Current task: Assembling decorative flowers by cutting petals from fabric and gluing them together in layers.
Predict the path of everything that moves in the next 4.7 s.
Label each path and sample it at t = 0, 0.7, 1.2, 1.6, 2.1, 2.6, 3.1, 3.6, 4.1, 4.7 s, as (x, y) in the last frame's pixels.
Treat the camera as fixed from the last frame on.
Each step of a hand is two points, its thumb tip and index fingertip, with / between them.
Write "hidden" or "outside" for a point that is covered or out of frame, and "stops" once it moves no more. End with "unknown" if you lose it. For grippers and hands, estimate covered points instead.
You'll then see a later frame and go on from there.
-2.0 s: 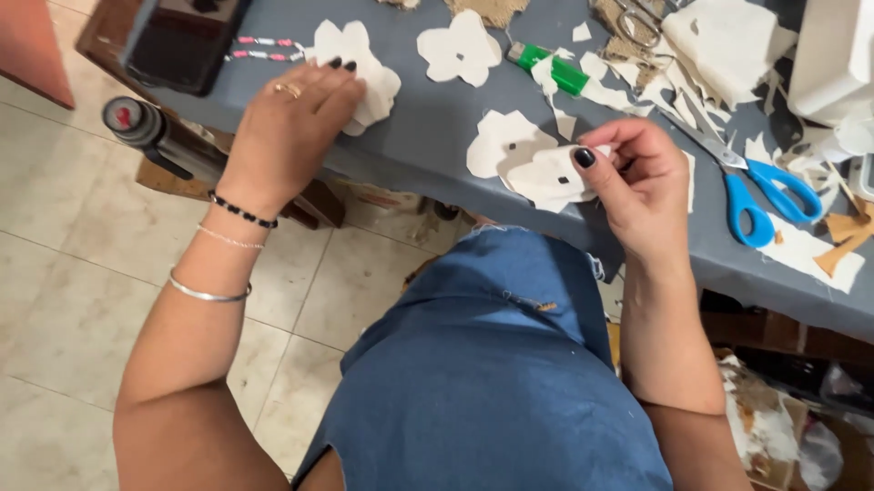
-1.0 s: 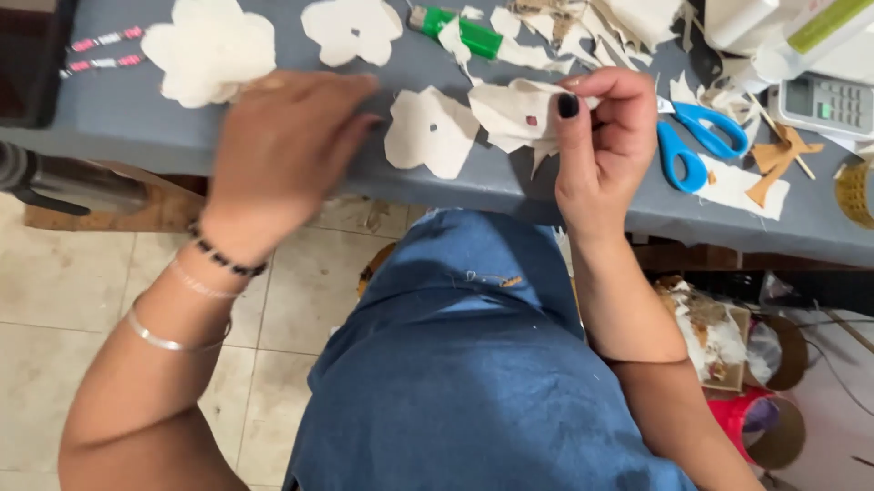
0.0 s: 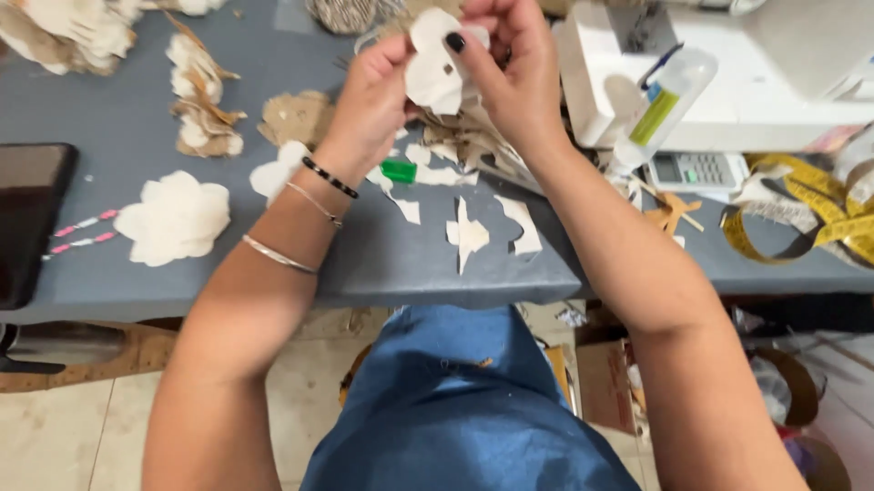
metal scissors: (442, 105) (442, 105) (442, 105) (442, 105) (442, 105) (442, 105) (442, 105) (423, 95) (424, 75) outside
white fabric flower cutout with uneven petals: (442, 64) (436, 75) (433, 77) (419, 69) (413, 69) (420, 89) (394, 55) (366, 45) (355, 40) (387, 65)
white five-petal fabric flower cutout: (434, 68) (429, 80) (427, 80) (416, 72) (412, 72) (421, 95) (395, 60) (365, 51) (351, 48) (384, 72)
left hand: (432, 44)/(444, 41) (411, 54)/(428, 60) (415, 51)/(429, 56) (414, 58)/(414, 38) (404, 56)/(399, 32) (432, 77)/(426, 50) (394, 40)/(397, 32) (364, 24)/(366, 14) (359, 29)/(357, 3) (391, 36)/(395, 26)
right hand: (458, 26)/(468, 11) (446, 40)/(455, 43) (439, 46)/(451, 25) (449, 51)/(463, 7) (430, 81)/(439, 39) (439, 60)/(432, 55) (462, 56)/(447, 43) (454, 114)/(433, 87) (440, 113)/(459, 92) (470, 15)/(460, 38)

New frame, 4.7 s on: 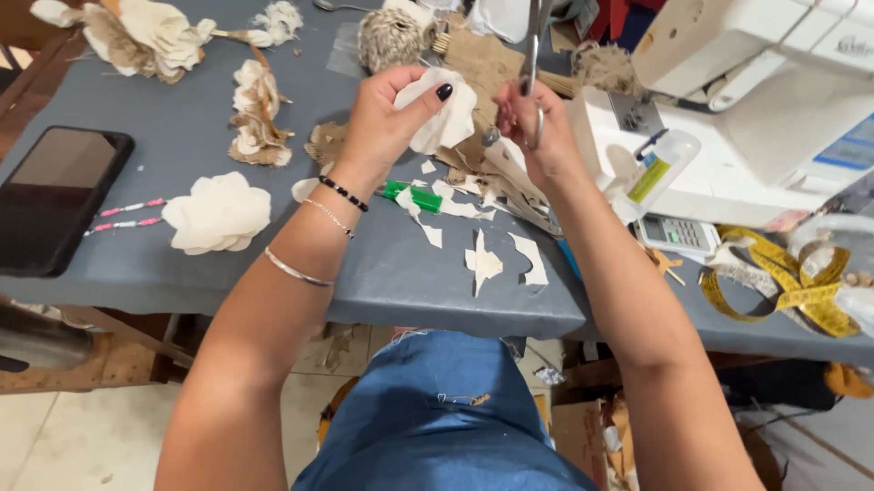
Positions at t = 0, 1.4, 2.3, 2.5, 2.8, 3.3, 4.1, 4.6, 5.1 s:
metal scissors: (531, 61) (482, 146) (401, 206) (439, 184) (454, 171) (410, 162) (407, 155) stops
white fabric flower cutout with uneven petals: (437, 109) (421, 186) (380, 240) (388, 230) (392, 216) (344, 156) (344, 142) (337, 139) (353, 139)
white five-petal fabric flower cutout: (437, 113) (432, 191) (389, 264) stops
left hand: (446, 87)/(448, 81) (424, 166)/(405, 164) (404, 256)/(398, 217) (411, 244)/(406, 239) (416, 223)/(410, 226) (363, 142)/(351, 179) (358, 127)/(330, 167) (349, 120)/(323, 132) unknown
right hand: (508, 82)/(495, 99) (444, 168)/(446, 163) (405, 233)/(403, 222) (415, 212)/(421, 211) (429, 209)/(425, 188) (417, 224)/(435, 221) (421, 216)/(432, 222) (422, 219)/(429, 225) (427, 210)/(433, 221)

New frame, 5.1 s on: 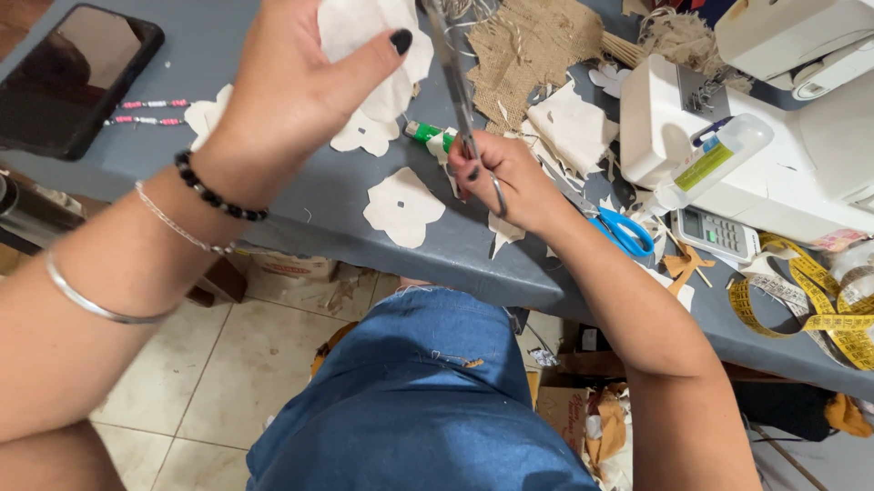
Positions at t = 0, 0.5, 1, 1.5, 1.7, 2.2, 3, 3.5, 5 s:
metal scissors: (456, 93) (471, 93) (466, 86) (462, 81) (461, 79) (458, 88) (470, 142) (476, 167) (573, 64)
white fabric flower cutout with uneven petals: (407, 62) (433, 62) (429, 71) (431, 68) (429, 67) (410, 65) (354, 208) (356, 197) (395, 201)

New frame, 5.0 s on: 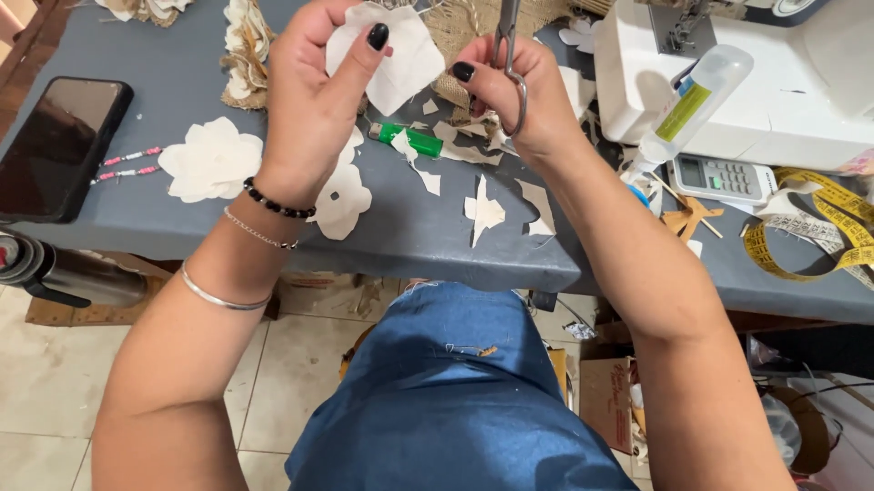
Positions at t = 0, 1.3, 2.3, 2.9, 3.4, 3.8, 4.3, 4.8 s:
metal scissors: (508, 27) (477, 55) (460, 59) (428, 77) (424, 75) (411, 76) (397, 77) (403, 73)
square white fabric piece: (389, 57) (440, 103) (370, 49) (361, 16) (359, 19) (332, 15) (316, 6) (314, 5)
left hand: (379, 30)/(379, 31) (403, 117)/(422, 91) (381, 74)/(363, 19) (369, 38)/outside (371, 34)/outside (350, 31)/outside (328, 39)/outside (322, 66)/outside
right hand: (454, 68)/(455, 77) (435, 101)/(457, 97) (454, 107)/(437, 121) (429, 137)/(439, 151) (428, 137)/(437, 152) (418, 145)/(434, 160) (408, 156)/(434, 167) (414, 157)/(437, 164)

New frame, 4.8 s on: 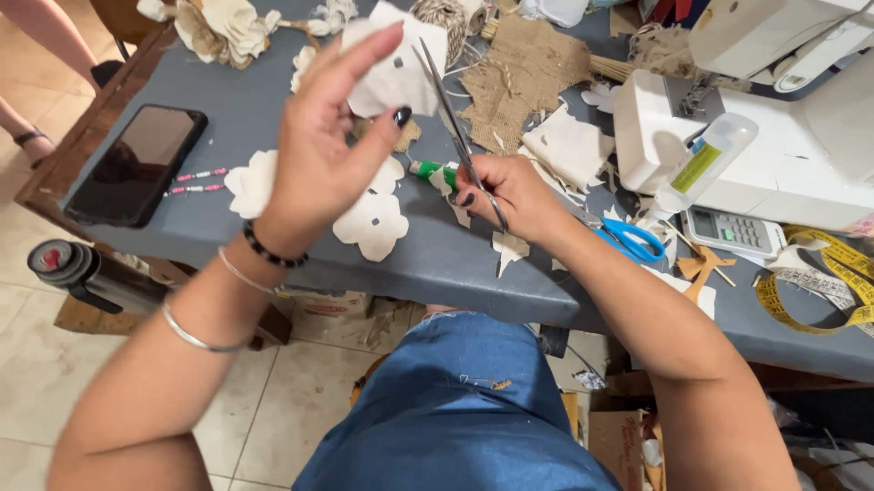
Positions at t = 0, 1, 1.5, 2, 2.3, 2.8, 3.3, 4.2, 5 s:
metal scissors: (452, 120) (466, 104) (464, 104) (460, 106) (458, 107) (479, 85) (493, 90) (502, 85) (513, 85)
square white fabric piece: (396, 63) (432, 90) (424, 88) (398, 85) (384, 74) (416, 32) (427, 25) (454, 51) (442, 48)
left hand: (395, 110)/(393, 33) (452, 180)/(410, 90) (445, 175)/(403, 87) (408, 159)/(381, 74) (375, 115)/(373, 57) (437, 30)/(426, 2) (431, 40)/outside (457, 73)/(458, 21) (433, 49)/(447, 23)
right hand: (455, 192)/(473, 201) (475, 179)/(479, 193) (471, 179)/(476, 193) (464, 182)/(473, 195) (464, 180)/(474, 198) (482, 157)/(486, 180) (491, 136)/(488, 166) (495, 127)/(491, 160) (505, 121)/(500, 155)

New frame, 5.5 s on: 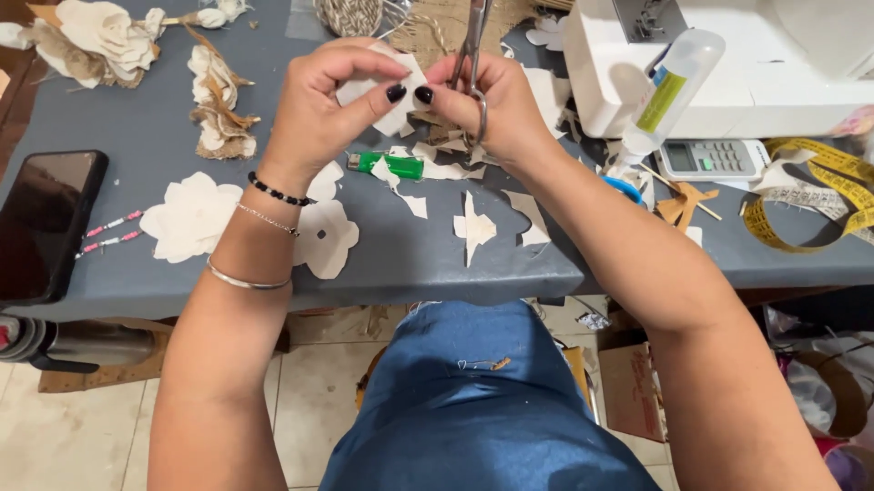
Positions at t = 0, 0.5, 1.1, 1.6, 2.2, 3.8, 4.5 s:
metal scissors: (475, 30) (483, 21) (488, 25) (472, 25) (398, 54) (430, 114) (491, 229)
square white fabric piece: (384, 90) (389, 68) (398, 99) (379, 79) (348, 55) hidden (181, 228)
left hand: (393, 82)/(402, 80) (378, 67)/(364, 19) (405, 99)/(406, 57) (387, 67)/(397, 64) (358, 38)/(356, 34) unknown
right hand: (422, 92)/(428, 87) (424, 88)/(433, 83) (423, 87)/(431, 86) (429, 84)/(423, 97) (404, 124)/(418, 144) (424, 158)/(425, 134) (550, 269)/(531, 230)

